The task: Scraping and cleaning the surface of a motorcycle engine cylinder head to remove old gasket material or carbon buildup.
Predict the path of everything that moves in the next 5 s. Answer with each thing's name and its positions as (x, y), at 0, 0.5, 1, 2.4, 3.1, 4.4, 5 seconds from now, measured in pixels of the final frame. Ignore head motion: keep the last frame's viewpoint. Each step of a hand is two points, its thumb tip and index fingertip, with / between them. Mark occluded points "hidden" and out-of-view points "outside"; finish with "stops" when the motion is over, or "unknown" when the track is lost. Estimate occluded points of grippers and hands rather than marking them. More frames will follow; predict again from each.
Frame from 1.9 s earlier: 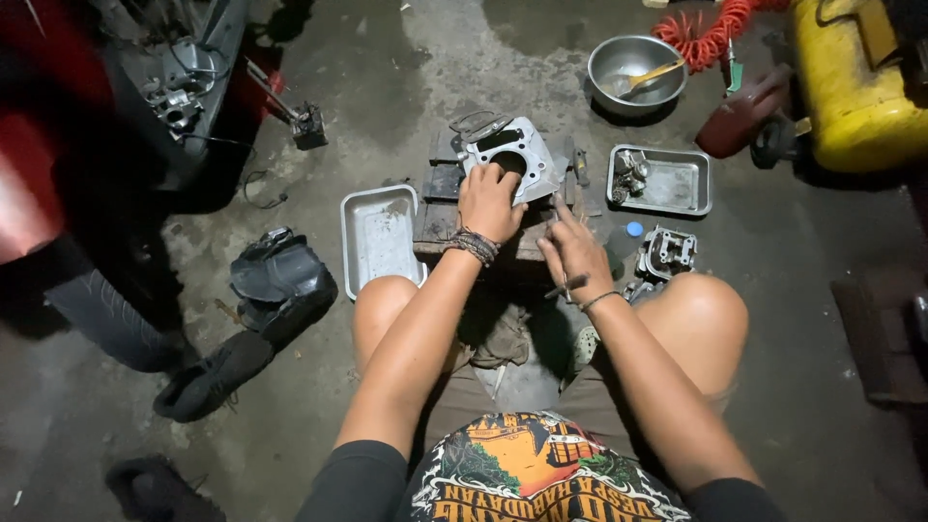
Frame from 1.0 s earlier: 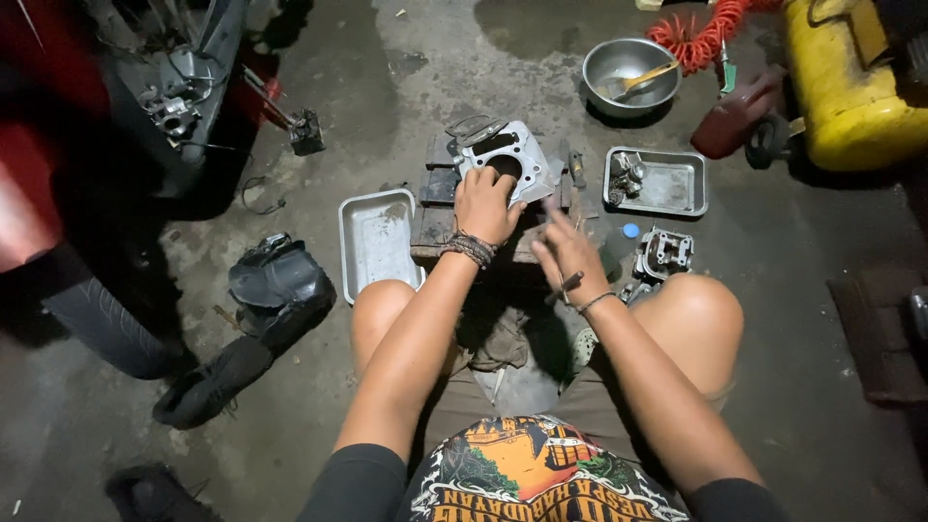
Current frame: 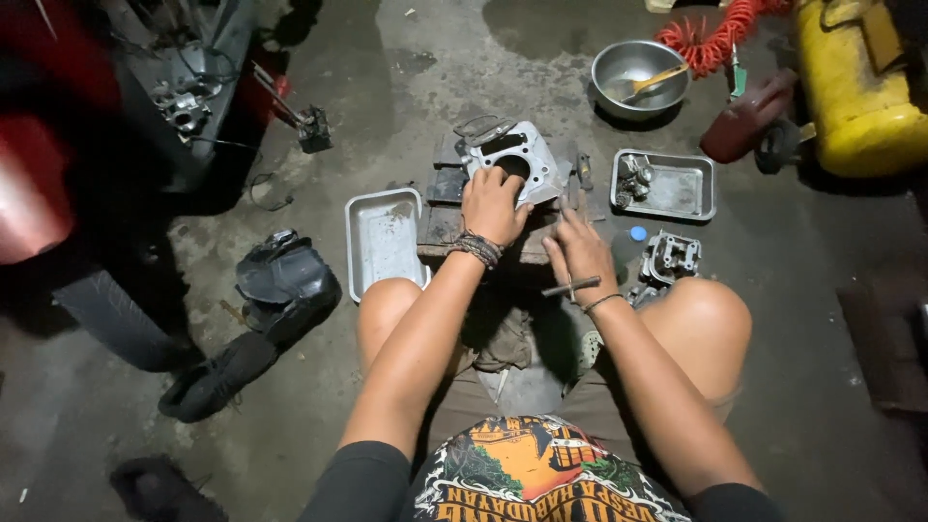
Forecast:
right hand: (543, 242)/(555, 246) (538, 243)/(546, 250) (534, 243)/(541, 253) (539, 239)/(551, 243) (538, 238)/(546, 243) (532, 252)/(541, 255) (532, 250)/(538, 255)

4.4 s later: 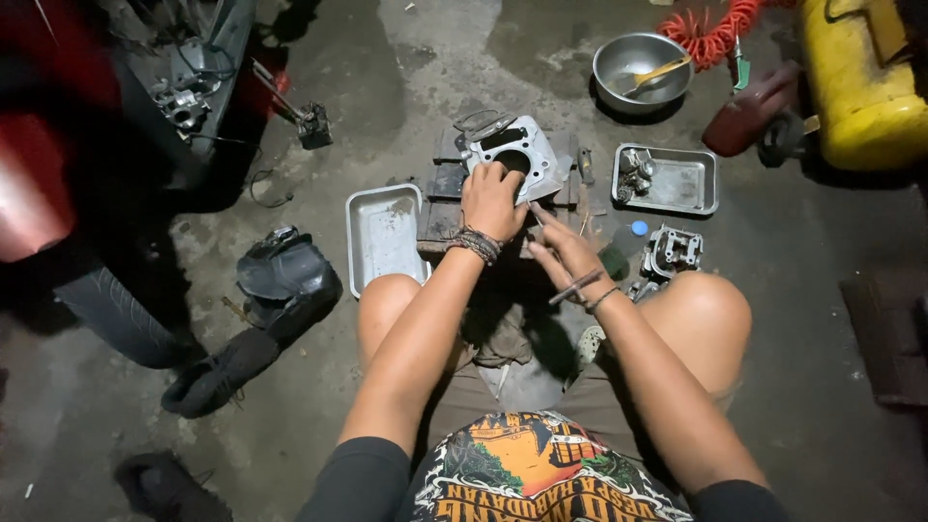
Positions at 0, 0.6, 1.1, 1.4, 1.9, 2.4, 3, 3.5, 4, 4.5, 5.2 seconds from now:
metal T-handle scraper tool: (557, 255) (557, 259) (557, 252) (554, 258) (562, 255) (592, 244) (560, 245) (595, 247) (566, 250) (556, 249) (558, 248)
left hand: (525, 206)/(519, 181) (525, 207)/(519, 181) (526, 207)/(518, 182) (525, 206)/(519, 181) (525, 208)/(520, 182) (524, 207)/(519, 180) (526, 205)/(518, 182) (502, 206)/(503, 182) (493, 207)/(487, 172) (512, 211)/(488, 175) (512, 215)/(488, 175)
right hand: (530, 247)/(539, 251) (530, 246)/(536, 251) (530, 243)/(539, 246) (528, 250)/(538, 252) (539, 244)/(551, 247) (570, 215)/(569, 226) (541, 231)/(531, 235) (579, 222)/(565, 218) (551, 232)/(531, 217) (536, 237)/(522, 232) (538, 237)/(530, 236)

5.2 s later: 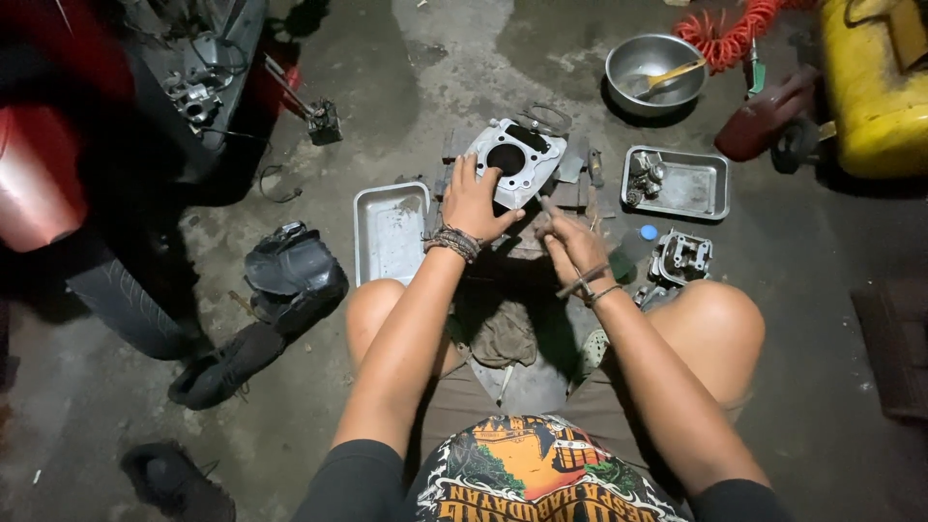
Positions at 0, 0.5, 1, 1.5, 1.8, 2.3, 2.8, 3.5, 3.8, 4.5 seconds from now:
metal T-handle scraper tool: (567, 251) (571, 258) (563, 248) (560, 250) (561, 250) (562, 250) (557, 258) (561, 249) (563, 247) (591, 231)
right hand: (547, 239)/(539, 239) (541, 249)/(534, 246) (540, 238)/(530, 233) (538, 246)/(530, 243) (539, 244)/(530, 241) (543, 246)/(535, 245) (531, 253)/(526, 248) (544, 232)/(532, 225) (543, 229)/(533, 222) (561, 221)/(546, 224)

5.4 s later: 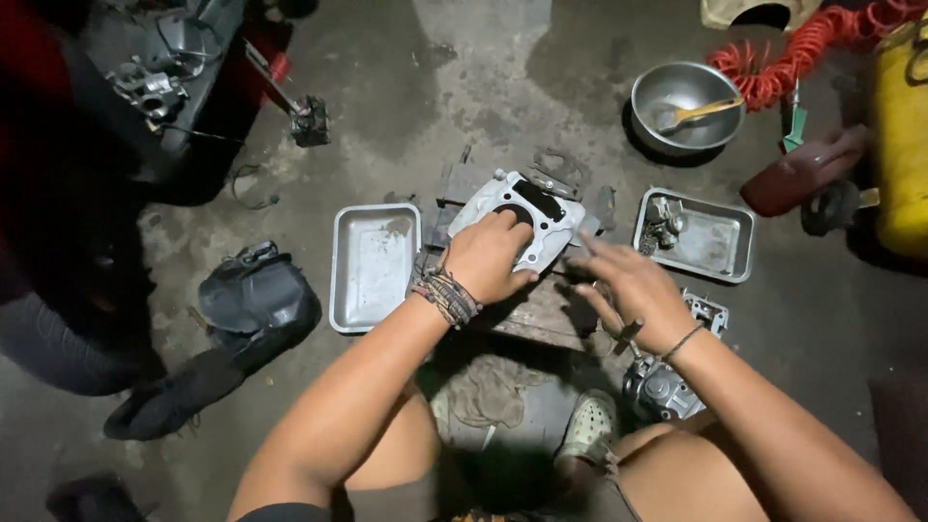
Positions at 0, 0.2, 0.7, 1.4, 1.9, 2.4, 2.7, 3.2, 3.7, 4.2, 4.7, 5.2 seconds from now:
metal T-handle scraper tool: (608, 290) (596, 304) (601, 299) (605, 298) (591, 316) (596, 306) (593, 307) (599, 284) (585, 300) (607, 310) (596, 307) (585, 307)
left hand: (530, 276)/(522, 244) (529, 282)/(522, 244) (528, 287)/(522, 246) (526, 287)/(523, 249) (529, 287)/(525, 248) (529, 286)/(524, 242) (529, 282)/(527, 240) (538, 269)/(526, 242) (535, 270)/(526, 244) (520, 248)/(513, 224) (463, 227)/(455, 223) (483, 276)/(465, 267)
right hand: (576, 290)/(570, 265) (564, 314)/(553, 289) (570, 308)/(568, 277) (571, 299)/(565, 274) (552, 320)/(551, 292) (567, 311)/(568, 287) (565, 308)/(569, 290) (575, 293)/(571, 267) (572, 313)/(573, 282) (585, 314)/(587, 289) (572, 317)/(571, 290) (563, 309)/(560, 276)

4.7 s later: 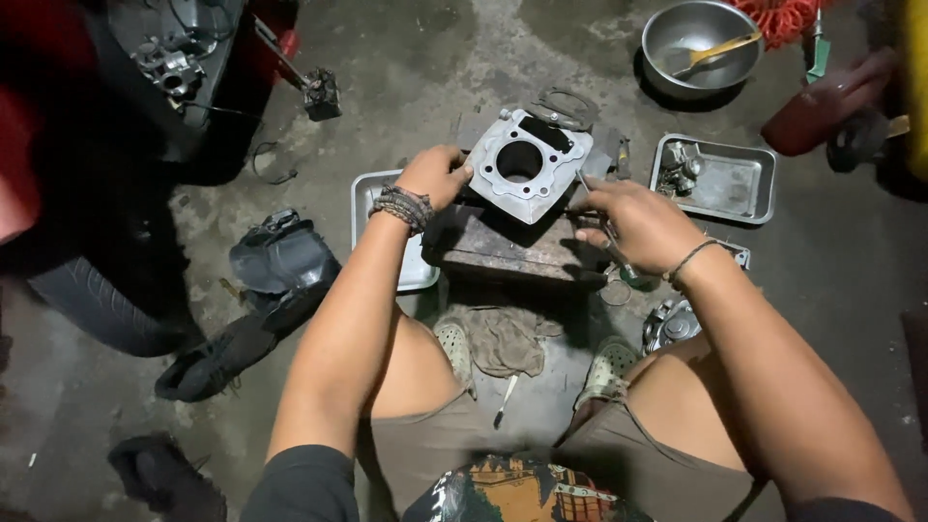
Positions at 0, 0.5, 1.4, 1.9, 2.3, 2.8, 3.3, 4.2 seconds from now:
metal T-handle scraper tool: (605, 225) (595, 228) (535, 248) (540, 238) (560, 205) stops
left hand: (473, 168)/(466, 167) (494, 211)/(477, 207) (495, 190)/(483, 196) (495, 194)/(482, 197) (496, 193)/(483, 186) (495, 195)/(481, 180) (496, 193)/(483, 177) (497, 195)/(474, 144)
right hand: (581, 235)/(580, 212) (573, 230)/(569, 201) (517, 239)/(515, 223) (517, 232)/(521, 229) (535, 198)/(543, 209) (542, 208)/(535, 210) stops

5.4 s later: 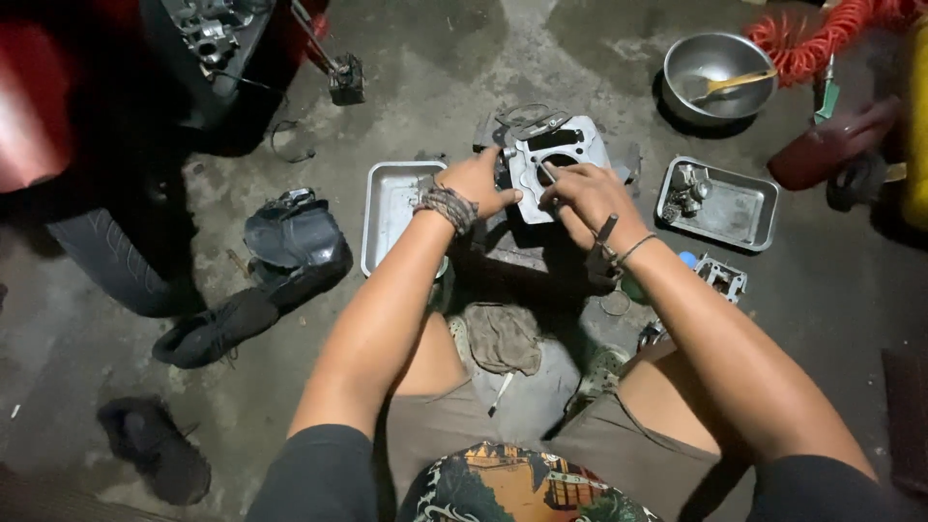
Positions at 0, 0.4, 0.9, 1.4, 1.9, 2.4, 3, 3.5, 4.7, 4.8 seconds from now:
metal T-handle scraper tool: (577, 210) (578, 230) (587, 287) (568, 272) (558, 250) (528, 152) (523, 144) (590, 175) (593, 161) (589, 163)
dirty beige rag: (503, 338) (503, 338) (511, 336) (511, 339) (508, 286) (516, 233) (520, 229) (506, 231) (526, 237) (520, 236)
left hand: (522, 192)/(497, 149) (512, 240)/(509, 215) (509, 335)/(515, 302) (516, 324)/(509, 321) (518, 215)/(525, 215) (518, 180)/(503, 147) (509, 171)/(501, 161) (512, 164)/(492, 170) (537, 185)/(513, 181) (535, 176)/(510, 174)
right hand: (561, 209)/(551, 204) (561, 228)/(554, 216) (551, 271)/(566, 281) (544, 265)/(553, 276) (540, 231)/(546, 237) (542, 172)/(554, 168) (534, 156)/(548, 149) (589, 185)/(606, 181) (576, 176)/(610, 139) (574, 178)/(608, 141)

